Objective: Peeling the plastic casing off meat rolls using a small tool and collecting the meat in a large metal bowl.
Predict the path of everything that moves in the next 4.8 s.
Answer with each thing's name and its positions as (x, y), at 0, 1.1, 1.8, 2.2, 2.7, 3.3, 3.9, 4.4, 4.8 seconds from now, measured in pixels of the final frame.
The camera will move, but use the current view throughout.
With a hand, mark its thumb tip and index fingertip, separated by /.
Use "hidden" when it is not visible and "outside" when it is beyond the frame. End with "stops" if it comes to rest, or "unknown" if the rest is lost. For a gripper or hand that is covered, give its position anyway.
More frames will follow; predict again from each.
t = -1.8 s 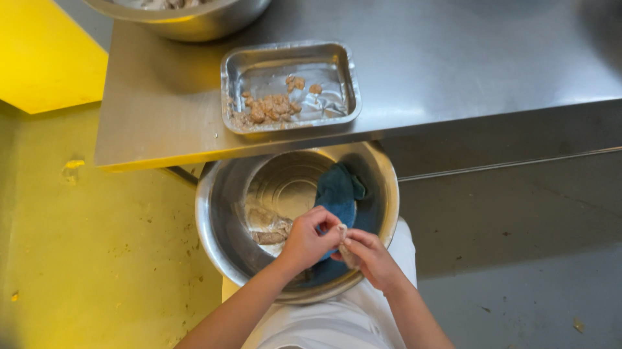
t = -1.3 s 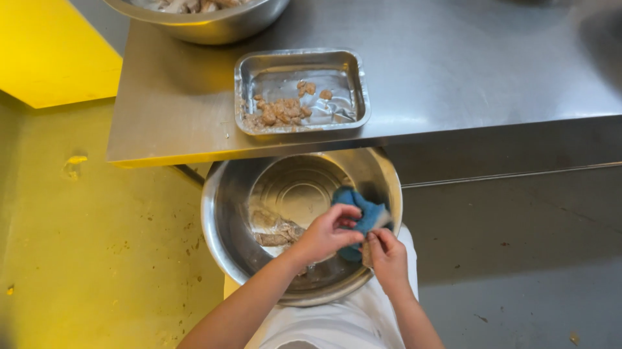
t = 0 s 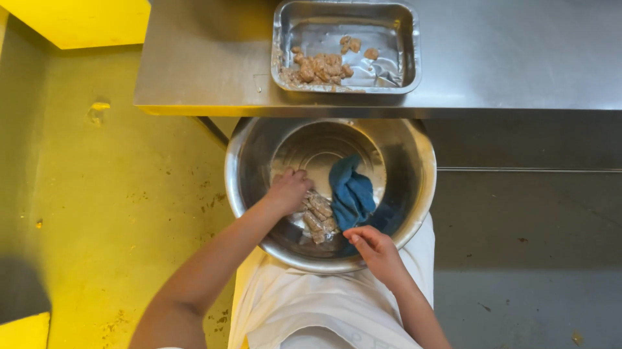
meat roll in plastic casing: hidden (354, 224) (410, 221) (400, 219) (337, 199) (347, 204) (346, 193) (350, 216) (354, 218)
left hand: (303, 196)/(308, 188) (332, 172)/(355, 156) (363, 168)/(362, 164) (263, 131)/(273, 92) (337, 199)/(339, 191) (259, 116)/(256, 90) (323, 144)/(333, 144) (353, 220)/(355, 212) (350, 214)/(348, 215)
right hand: (354, 237)/(346, 233) (358, 201)/(348, 208) (407, 216)/(397, 227) (400, 216)/(388, 220) (351, 181)/(348, 181) (369, 193)/(366, 197) (367, 184)/(365, 187) (358, 214)/(355, 213) (358, 216)/(362, 208)

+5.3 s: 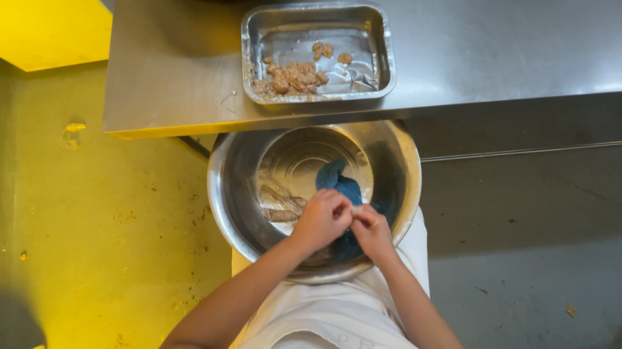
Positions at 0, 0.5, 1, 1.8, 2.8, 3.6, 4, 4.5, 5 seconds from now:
blue cloth: (338, 182) (365, 197) (351, 190) (344, 174) stops
meat roll in plastic casing: (353, 214) (371, 221) (390, 217) hidden hidden hidden hidden hidden hidden
meat roll in plastic casing: hidden hidden hidden (310, 206) (332, 227) (396, 220) (322, 199) (316, 198) (330, 217)
left hand: (350, 209)/(349, 212) (362, 204)/(358, 177) (365, 175)/(352, 150) (282, 207)/(284, 203) (328, 218)/(337, 197) (267, 95)/(287, 81) (314, 195)/(310, 187) (325, 186)/(330, 185) (329, 216)/(331, 208)
right hand: (351, 220)/(345, 214) (375, 199)/(367, 195) (398, 199)/(389, 197) (307, 191)/(308, 193) (327, 206)/(324, 219) (402, 200)/(389, 212) (324, 192)/(323, 193) (326, 199)/(325, 193) (337, 212)/(335, 207)

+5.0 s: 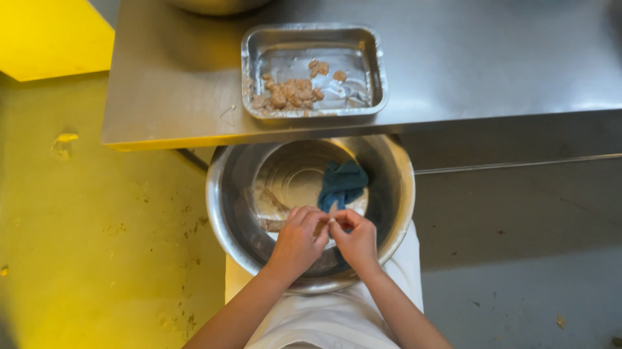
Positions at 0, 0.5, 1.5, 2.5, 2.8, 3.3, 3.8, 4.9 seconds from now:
meat roll in plastic casing: (326, 228) (328, 227) (366, 232) (352, 190) hidden hidden hidden hidden
meat roll in plastic casing: hidden hidden hidden hidden (290, 216) (299, 205) (306, 243) (425, 226)
left hand: (325, 227)/(327, 219) (326, 224)/(328, 224) (364, 194)/(365, 189) (355, 192)/(340, 150) (265, 125)/(262, 117) (297, 184)/(297, 202) (281, 157)/(290, 173) (292, 104)/(294, 94)
right hand: (332, 223)/(330, 218) (332, 223)/(331, 216) (371, 210)/(362, 210) (365, 179)/(358, 174) (294, 216)/(293, 215) (301, 183)/(295, 186) (310, 219)/(305, 222) (431, 208)/(419, 225)

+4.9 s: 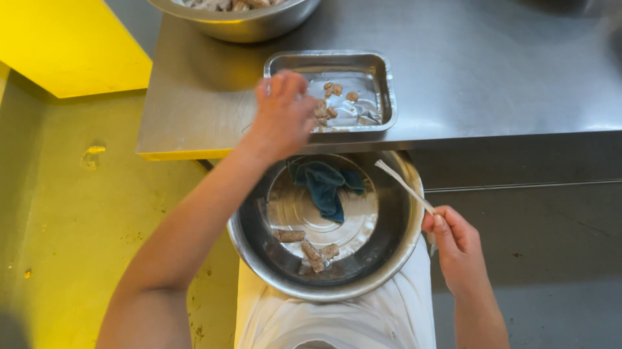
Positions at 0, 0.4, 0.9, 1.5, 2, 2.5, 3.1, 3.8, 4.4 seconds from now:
meat roll in plastic casing: (431, 233) (345, 239) (338, 239) (316, 247) (343, 211) (349, 227) (350, 237) (341, 249) (378, 238)
left hand: (308, 118)/(310, 109) (325, 218)/(326, 190) (332, 218)/(337, 228) (265, 154)/(259, 137) (295, 183)/(309, 180) (259, 118)/(263, 117) (350, 235)/(354, 231) (342, 247)/(340, 245) (357, 211)/(354, 204)
right hand: (437, 216)/(425, 232) (348, 234)/(343, 241) (337, 238)/(340, 240) (330, 236)/(327, 235) (362, 201)/(359, 200) (364, 220)/(361, 219) (356, 234)/(351, 235) (351, 251)/(346, 242) (384, 219)/(374, 220)

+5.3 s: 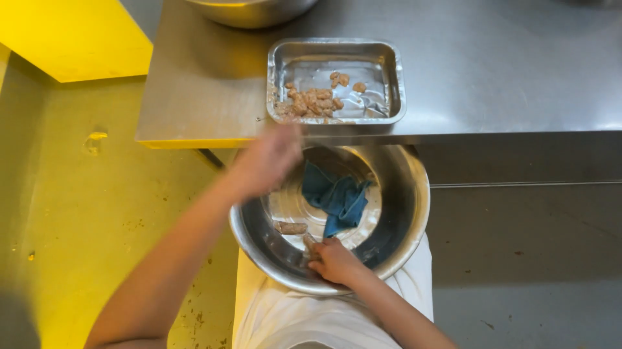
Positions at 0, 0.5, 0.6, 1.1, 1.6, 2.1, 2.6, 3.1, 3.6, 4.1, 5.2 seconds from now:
meat roll in plastic casing: (291, 228) (294, 231) (292, 231) (329, 228) (337, 224) (329, 253) (343, 253) (368, 234) (402, 227) (338, 197) (355, 211)
left hand: (299, 151)/(302, 137) (292, 244)/(303, 241) (292, 245)/(301, 238) (332, 240)/(340, 236) (325, 211)/(330, 213) (322, 188)/(330, 202) (337, 233)/(352, 224) (364, 227)/(354, 223) (308, 139)/(328, 96) (334, 201)/(339, 205) (332, 176)/(329, 173)
right hand: (310, 265)/(314, 255) (320, 258)/(321, 259) (332, 241)/(329, 240) (345, 210)/(334, 223) (332, 225)/(340, 219) (333, 225)/(327, 234) (341, 230)/(332, 239) (369, 225)/(364, 235) (409, 220)/(398, 221) (356, 189)/(353, 191) (376, 201)/(374, 202)

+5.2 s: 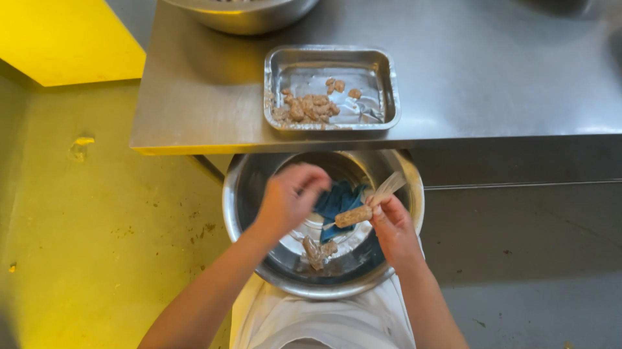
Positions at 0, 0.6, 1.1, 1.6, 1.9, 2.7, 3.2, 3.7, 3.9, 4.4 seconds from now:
blue cloth: (339, 204) (339, 204) (339, 204) (339, 204) (339, 204) (339, 204) (339, 204) (376, 223) (366, 231) (318, 196)
meat roll in plastic casing: (354, 216) (350, 227) (351, 233) (362, 240) (355, 242) (343, 250) (376, 250) (381, 227) (371, 225) (345, 213)
left hand: (332, 183)/(329, 180) (276, 137)/(279, 137) (351, 232)/(353, 229) (350, 246)/(351, 245) (354, 238)/(355, 236) (341, 248)/(342, 250) (381, 212)/(382, 210) (385, 225)/(386, 207) (370, 202)/(365, 208) (347, 228)/(352, 195)
right hand: (374, 206)/(373, 207) (373, 217)/(367, 217) (358, 231)/(354, 229) (367, 232)/(367, 226) (357, 236)/(359, 230) (350, 251)/(351, 246) (384, 228)/(373, 228) (384, 216)/(378, 213) (371, 217)/(365, 214) (359, 202)/(355, 195)

